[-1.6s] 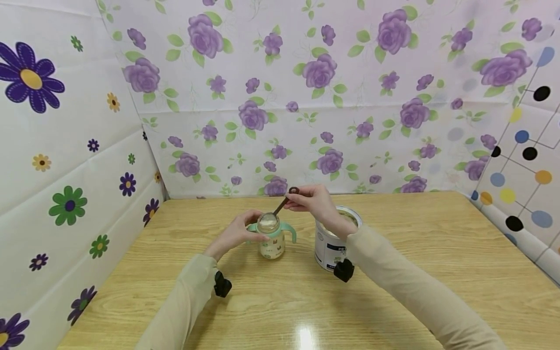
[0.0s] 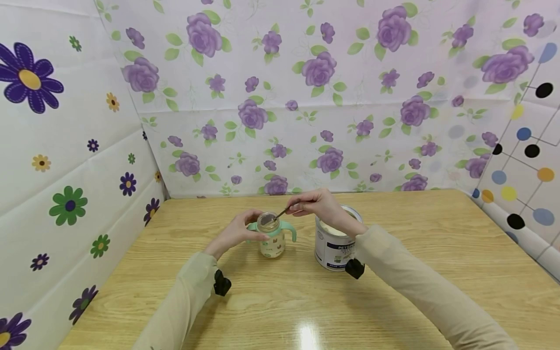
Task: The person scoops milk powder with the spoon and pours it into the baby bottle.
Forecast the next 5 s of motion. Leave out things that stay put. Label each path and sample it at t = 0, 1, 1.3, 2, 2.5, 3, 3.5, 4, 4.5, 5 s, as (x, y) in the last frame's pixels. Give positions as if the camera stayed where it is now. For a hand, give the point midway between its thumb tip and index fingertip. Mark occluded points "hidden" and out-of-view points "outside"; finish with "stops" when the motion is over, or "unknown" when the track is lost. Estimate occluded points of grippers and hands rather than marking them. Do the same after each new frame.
brown spoon: (282, 212) (281, 210) (284, 205) (302, 189) (318, 183) (343, 182) (355, 190) (352, 202) (350, 207) (348, 210)
left hand: (267, 224) (266, 225) (267, 225) (266, 224) (264, 213) (283, 202) (307, 209) (319, 217) (326, 223) (327, 223)
right hand: (286, 204) (288, 201) (292, 195) (312, 179) (329, 172) (354, 172) (363, 179) (356, 191) (354, 198) (350, 201)

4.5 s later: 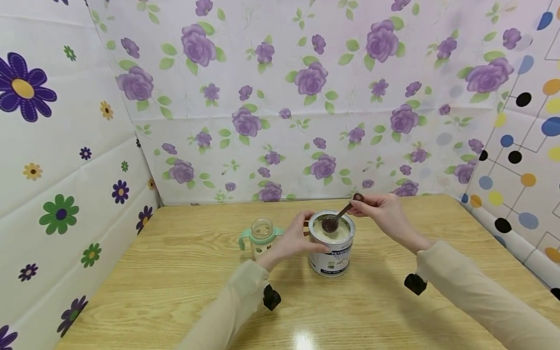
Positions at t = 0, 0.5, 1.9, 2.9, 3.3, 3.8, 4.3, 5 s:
brown spoon: (342, 212) (340, 214) (337, 222) (341, 215) (343, 212) (344, 213) stops
right hand: (346, 203) (343, 206) (339, 210) (350, 202) (352, 201) (352, 202) (354, 201) (357, 199)

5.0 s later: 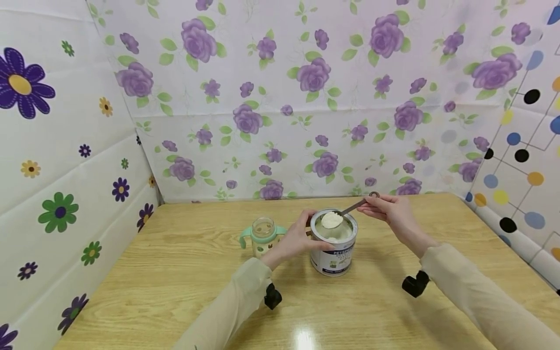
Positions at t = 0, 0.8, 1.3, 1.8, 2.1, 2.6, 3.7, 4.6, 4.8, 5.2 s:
brown spoon: (350, 209) (353, 200) (339, 190) (315, 189) (305, 191) (293, 195) (281, 203) (275, 210) stops
left hand: (322, 227) (308, 212) (283, 196) (257, 198) (253, 209) (259, 225) (263, 229) stops
right hand: (359, 198) (365, 191) (349, 182) (328, 180) (318, 181) (305, 184) (289, 191) (279, 198) stops

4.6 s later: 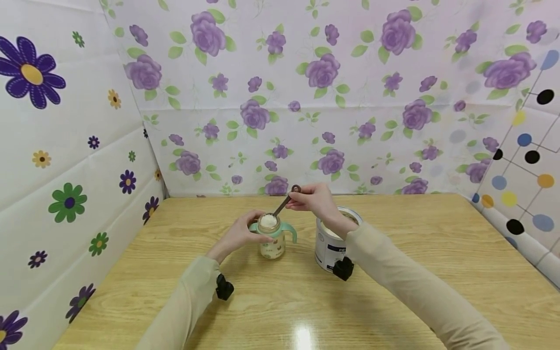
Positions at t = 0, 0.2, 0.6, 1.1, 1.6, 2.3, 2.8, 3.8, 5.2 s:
brown spoon: (282, 206) (282, 208) (282, 209) (282, 212) (282, 214) (282, 212) (284, 207) (331, 182) (350, 207)
left hand: (268, 226) (268, 225) (268, 225) (269, 226) (269, 226) (270, 226) (269, 225) (275, 205) (324, 223)
right hand: (286, 195) (286, 196) (286, 199) (287, 203) (287, 205) (287, 203) (291, 196) (340, 173) (353, 194)

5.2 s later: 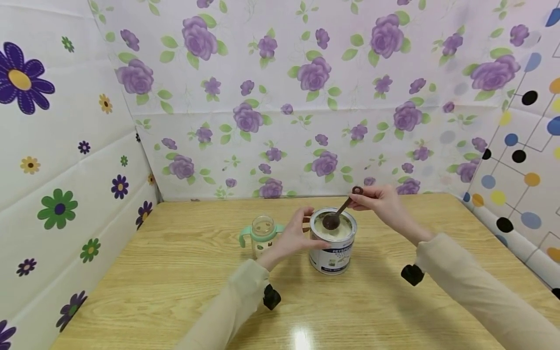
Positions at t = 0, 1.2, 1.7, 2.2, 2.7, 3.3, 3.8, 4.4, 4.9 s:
brown spoon: (342, 208) (329, 218) (332, 220) (337, 220) (337, 220) (341, 214) (342, 210) stops
right hand: (345, 195) (329, 209) (330, 210) (337, 208) (337, 208) (344, 202) (348, 199) stops

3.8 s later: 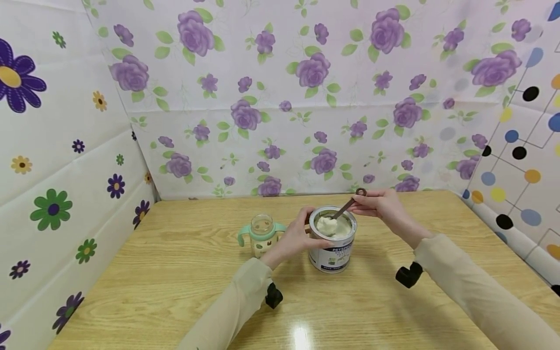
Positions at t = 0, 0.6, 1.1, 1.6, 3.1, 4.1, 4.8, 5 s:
brown spoon: (342, 209) (344, 209) (345, 206) (347, 205) (310, 190) (284, 197) (275, 202) (273, 204)
left hand: (321, 224) (321, 225) (321, 225) (319, 222) (258, 205) (260, 225) stops
right hand: (348, 197) (349, 196) (351, 194) (354, 192) (320, 179) (292, 185) (280, 189) (276, 191)

